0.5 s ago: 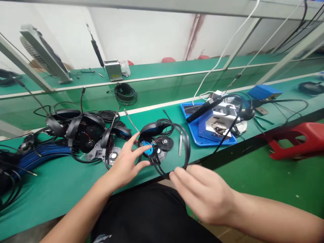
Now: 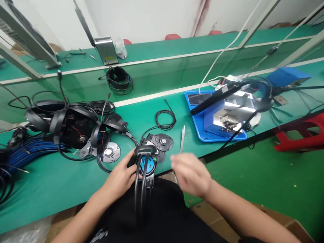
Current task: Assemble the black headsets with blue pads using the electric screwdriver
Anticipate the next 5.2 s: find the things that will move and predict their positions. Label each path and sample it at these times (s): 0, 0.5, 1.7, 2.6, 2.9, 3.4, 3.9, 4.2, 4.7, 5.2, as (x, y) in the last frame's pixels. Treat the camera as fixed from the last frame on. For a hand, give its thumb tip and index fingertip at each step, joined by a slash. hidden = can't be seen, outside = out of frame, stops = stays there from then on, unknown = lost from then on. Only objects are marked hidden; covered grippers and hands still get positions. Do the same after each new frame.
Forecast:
black headset with microphone: (145, 161) (149, 154) (150, 154) (151, 154) (150, 153) (153, 154) (152, 154) (152, 153) (154, 155) (154, 155)
round grey speaker plate: (162, 142) (172, 136) (148, 134) stops
left hand: (138, 171)/(139, 173) (139, 164)/(139, 163) (140, 174)/(153, 166) (147, 174)/(154, 171) (148, 171)/(151, 171) (149, 170)/(150, 174) (150, 177)/(153, 179) (149, 177)/(153, 179) unknown
right hand: (175, 175)/(167, 170) (171, 145)/(174, 127) (144, 185)/(157, 194) unknown

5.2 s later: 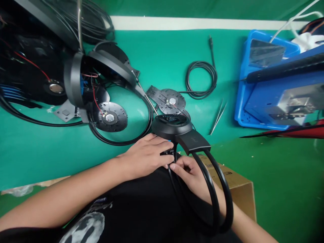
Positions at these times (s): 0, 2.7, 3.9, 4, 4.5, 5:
round grey speaker plate: (184, 117) (184, 122) (199, 120) (192, 120) (199, 121) (199, 121)
blue and black headband pad: hidden (117, 211) (126, 182) (128, 185) (143, 185) (257, 147)
left hand: (170, 162)/(169, 161) (125, 182)/(136, 173) (157, 149)/(157, 155) (160, 149)/(158, 155) (178, 147)/(174, 141) (181, 155)/(187, 156)
right hand: (170, 164)/(178, 173) (179, 134)/(184, 111) (203, 114)/(201, 114) (202, 113)/(197, 104) (179, 164)/(168, 163) (260, 148)/(260, 143)

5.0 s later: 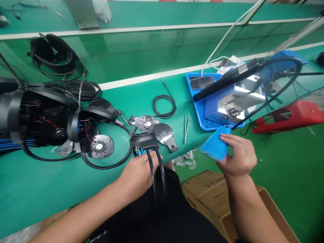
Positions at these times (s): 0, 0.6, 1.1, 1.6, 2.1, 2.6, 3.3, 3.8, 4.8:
round grey speaker plate: (164, 134) (163, 132) (180, 157) (182, 150) (181, 147) (180, 150) (163, 148) (160, 156) (149, 159)
blue and black headband pad: (216, 144) (218, 134) (206, 138) (204, 134) (200, 132) (195, 132) (187, 192) (189, 198) (151, 201)
left hand: (156, 164)/(163, 164) (174, 147)/(178, 142) (170, 161)/(179, 165) (181, 157)/(180, 158) (184, 152)/(179, 156) (181, 154)/(179, 157) (159, 169)/(166, 164) (140, 173)/(148, 167) (138, 156)/(141, 137)
right hand: (218, 145)/(217, 141) (205, 140)/(210, 140) (205, 147)/(206, 148) (202, 143)/(206, 144) (209, 142)/(213, 143) (201, 148)/(206, 146) (184, 180)/(181, 176) (171, 170)/(172, 161) (155, 182)/(162, 184)

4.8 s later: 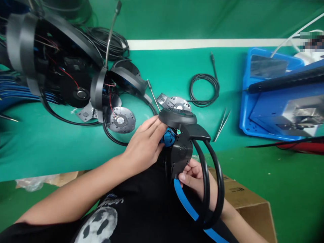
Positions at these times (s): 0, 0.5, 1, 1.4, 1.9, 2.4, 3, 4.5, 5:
black headset with microphone: (178, 127) (177, 129) (175, 129) (181, 128) (185, 129) (184, 129) (184, 132) (174, 124) (175, 125)
blue and black headband pad: (195, 215) (187, 200) (175, 194) stops
coiled black cable: (204, 90) (204, 90) (204, 90) (203, 86) (205, 85) (174, 79) (170, 84) (200, 99) (193, 114)
left hand: (162, 142)/(173, 122) (163, 148)/(170, 142) (162, 148)/(171, 133) (154, 152)/(182, 137) (156, 154)/(187, 141) (155, 153)/(187, 140) (157, 153)/(187, 141) (156, 151)/(181, 137) (160, 146)/(175, 127)
right hand: (178, 176)/(182, 177) (183, 167)/(186, 166) unknown

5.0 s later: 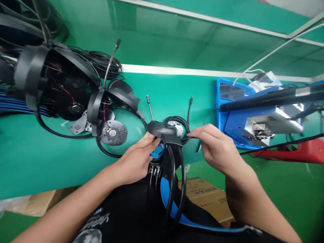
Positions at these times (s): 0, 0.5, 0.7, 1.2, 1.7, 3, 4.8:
round grey speaker plate: (176, 128) (176, 128) (176, 128) (176, 128) (175, 128) (171, 127) (169, 131)
coiled black cable: (178, 128) (177, 128) (178, 127) (181, 104) stops
left hand: (150, 157)/(163, 139) (151, 157)/(165, 142) (151, 157)/(164, 140) (150, 157)/(162, 141) (151, 156)/(164, 139) (150, 157)/(164, 146) (153, 161)/(165, 147)
right hand: (204, 139)/(187, 138) (188, 149)/(184, 148) (187, 147)/(181, 141) (191, 121)/(187, 117) (180, 142)/(175, 144) (173, 135)/(171, 140) (166, 141)/(171, 142)

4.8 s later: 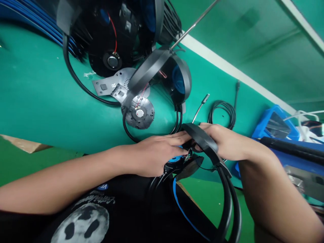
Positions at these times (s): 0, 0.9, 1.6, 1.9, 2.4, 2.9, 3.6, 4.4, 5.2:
black headset with microphone: (197, 143) (197, 144) (191, 149) (192, 150) (190, 148) (192, 146) (193, 145) (197, 147) (200, 147)
round grey speaker plate: (190, 166) (190, 166) (186, 168) (191, 168) (189, 176) (183, 179) (182, 161) (183, 157) (178, 165)
blue and black headband pad: (187, 215) (187, 215) outside outside outside outside outside (196, 234) outside
left hand: (172, 163)/(191, 155) (167, 158)/(191, 158) (166, 160)/(182, 157) (172, 163)/(180, 158) (172, 167)/(186, 152) (174, 172)/(178, 167) (170, 174)/(173, 164) (170, 156)/(177, 151) (172, 155)/(179, 146)
right hand: (194, 149)/(198, 151) (192, 147)/(197, 151) (184, 188)/(176, 189) (188, 186)/(183, 191) (187, 203)/(185, 210) (183, 216)/(181, 217) (182, 183)/(180, 196) (182, 170)/(181, 185) (181, 181)/(175, 196)

